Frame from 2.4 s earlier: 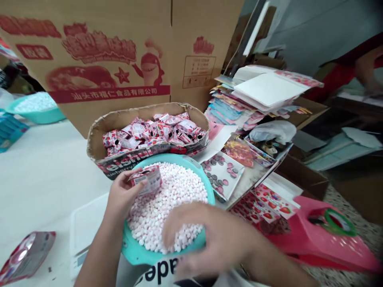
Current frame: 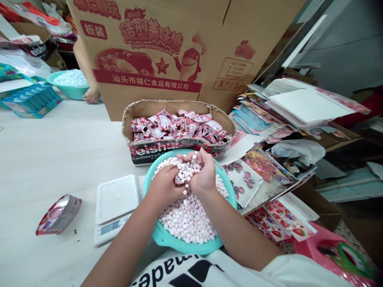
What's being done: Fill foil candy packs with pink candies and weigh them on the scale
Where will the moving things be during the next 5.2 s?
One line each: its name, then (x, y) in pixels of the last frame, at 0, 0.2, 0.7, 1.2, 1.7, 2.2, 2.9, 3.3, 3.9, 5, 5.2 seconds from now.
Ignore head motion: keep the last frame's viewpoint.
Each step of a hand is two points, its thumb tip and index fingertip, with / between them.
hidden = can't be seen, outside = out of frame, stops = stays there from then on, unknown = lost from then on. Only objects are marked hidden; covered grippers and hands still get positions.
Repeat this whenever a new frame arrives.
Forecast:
pink foil candy pack: (180, 179) (180, 178) (179, 177) (178, 178) (179, 179) (178, 176) (177, 174) (182, 177) (179, 175) (172, 169) (117, 184)
left hand: (183, 185)/(183, 180) (183, 184)/(184, 178) (184, 182)/(187, 166) (183, 183)/(187, 169) (182, 183)/(188, 172) (184, 182)/(188, 168) (181, 179)/(185, 166) (182, 184)/(188, 168) (179, 182)/(183, 168) (177, 176)/(176, 163) (133, 185)/(124, 174)
right hand: (201, 149)/(200, 162) (202, 149)/(200, 165) (196, 158)/(187, 153) (187, 177)/(179, 175) (185, 175)/(179, 171) (197, 175)/(185, 169) (191, 192)/(190, 183) (200, 155)/(202, 158) (189, 161)/(182, 163) (201, 176)/(196, 180) (202, 173)/(198, 178)

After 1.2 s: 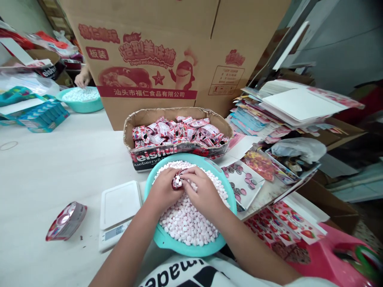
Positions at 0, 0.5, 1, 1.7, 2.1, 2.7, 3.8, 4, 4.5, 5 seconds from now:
pink foil candy pack: (178, 182) (179, 182) (178, 180) (177, 178) (182, 181) (178, 179) (172, 173) (120, 190) (116, 197) (116, 197)
left hand: (182, 186)/(185, 172) (181, 186)/(186, 175) (183, 185)/(186, 171) (180, 182)/(183, 169) (180, 187)/(186, 171) (178, 185)/(182, 172) (176, 179)/(174, 166) (134, 189)/(126, 179) (139, 147)/(138, 140) unknown
right hand: (185, 180)/(177, 178) (182, 178)/(176, 174) (194, 177)/(182, 172) (190, 194)/(189, 186) (196, 158)/(198, 161) (184, 164)/(178, 166) (197, 179)/(193, 182) (199, 175)/(196, 180) (189, 182)/(187, 179) (188, 193)/(187, 180)

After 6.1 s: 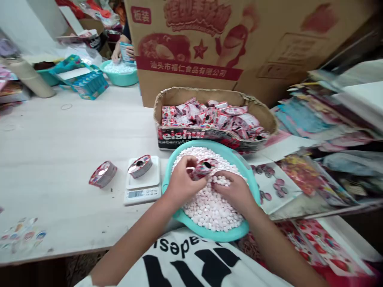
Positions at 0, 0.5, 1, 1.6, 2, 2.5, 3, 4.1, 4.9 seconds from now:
pink foil candy pack: (203, 168) (213, 177) (213, 177) (209, 172) (207, 172) (204, 172) (205, 172) (207, 170) (204, 169)
handful of pink candies: (220, 181) (232, 167) (230, 168) hidden hidden hidden hidden hidden hidden
left hand: (206, 177)/(202, 162) (212, 185)/(218, 166) (207, 183)/(219, 166) (205, 179)/(214, 162) (206, 179)/(211, 161) (203, 179)/(209, 163) (206, 178)/(210, 163) (204, 178)/(209, 160) (204, 176)/(209, 159)
right hand: (215, 182)/(213, 177) (235, 153)/(242, 154) (242, 152)/(237, 157) (207, 198)/(209, 175) (210, 183)/(216, 163) (215, 187)/(211, 160) (214, 164)/(216, 157) (220, 161)/(214, 155) (214, 170)/(213, 157)

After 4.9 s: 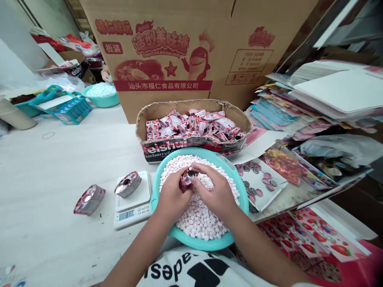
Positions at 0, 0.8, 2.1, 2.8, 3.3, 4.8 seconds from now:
pink foil candy pack: (188, 178) (160, 175) (76, 240) stops
left hand: (189, 185)/(190, 167) (160, 183)/(152, 165) (135, 240)/(132, 228) (135, 247)/(136, 237) (130, 243)/(126, 230) (127, 190)/(119, 177)
right hand: (195, 177)/(192, 165) (211, 165)/(207, 159) (163, 202)/(158, 209) (163, 194)/(162, 201) (126, 179)/(125, 184) (197, 182)/(198, 183)

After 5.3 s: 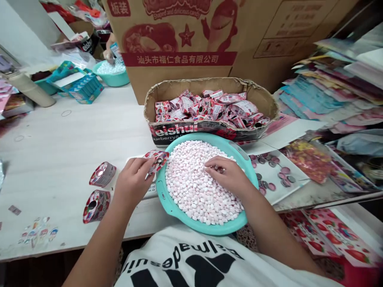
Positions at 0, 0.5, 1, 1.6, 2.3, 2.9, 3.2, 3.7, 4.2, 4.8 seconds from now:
pink foil candy pack: (156, 163) (148, 160) (127, 168) (127, 167) (130, 166) (127, 167) (127, 166) (127, 166) (114, 141) (115, 151)
left hand: (150, 169)/(155, 159) (148, 168)/(143, 157) (130, 171)/(121, 160) (127, 170)/(118, 159) (131, 170)/(128, 167) (131, 169)/(112, 150) (88, 169)/(37, 157) (110, 175)/(87, 160) (119, 149)/(113, 136) (107, 203)/(86, 194)
right hand: (207, 168)/(204, 168) (207, 169)/(204, 168) (205, 167)/(204, 167) (205, 167)/(204, 167) (205, 166)/(204, 167) (205, 166)/(204, 167) (205, 167)/(204, 167) (204, 167)/(204, 167) (204, 165)/(204, 167) (207, 163)/(207, 161)

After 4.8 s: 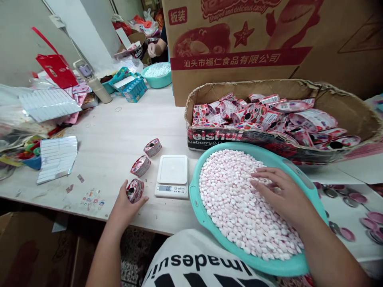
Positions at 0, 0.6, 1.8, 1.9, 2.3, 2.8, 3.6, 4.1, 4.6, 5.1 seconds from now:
pink foil candy pack: (135, 191) (166, 162) (166, 164) (166, 164) (166, 164) (164, 164) (227, 163) (234, 172) (239, 179) (238, 180)
pink foil candy pack: hidden hidden (211, 107) (185, 108) (135, 186) stops
left hand: (142, 193)/(127, 180) (172, 168)/(163, 153) (206, 120)/(203, 104) (188, 124)/(180, 109) (142, 189)/(129, 188) (166, 175)/(156, 163) (238, 169)/(228, 156) (238, 181)/(241, 166) (246, 190)/(253, 174) (244, 189)/(251, 174)
right hand: (253, 180)/(251, 177) (247, 186)/(246, 179) (244, 194)/(242, 181) (245, 193)/(243, 180) (248, 188)/(245, 180) (241, 197)/(239, 181) (245, 197)/(242, 175) (249, 204)/(247, 196) (257, 179)/(250, 175) (257, 186)/(246, 177)

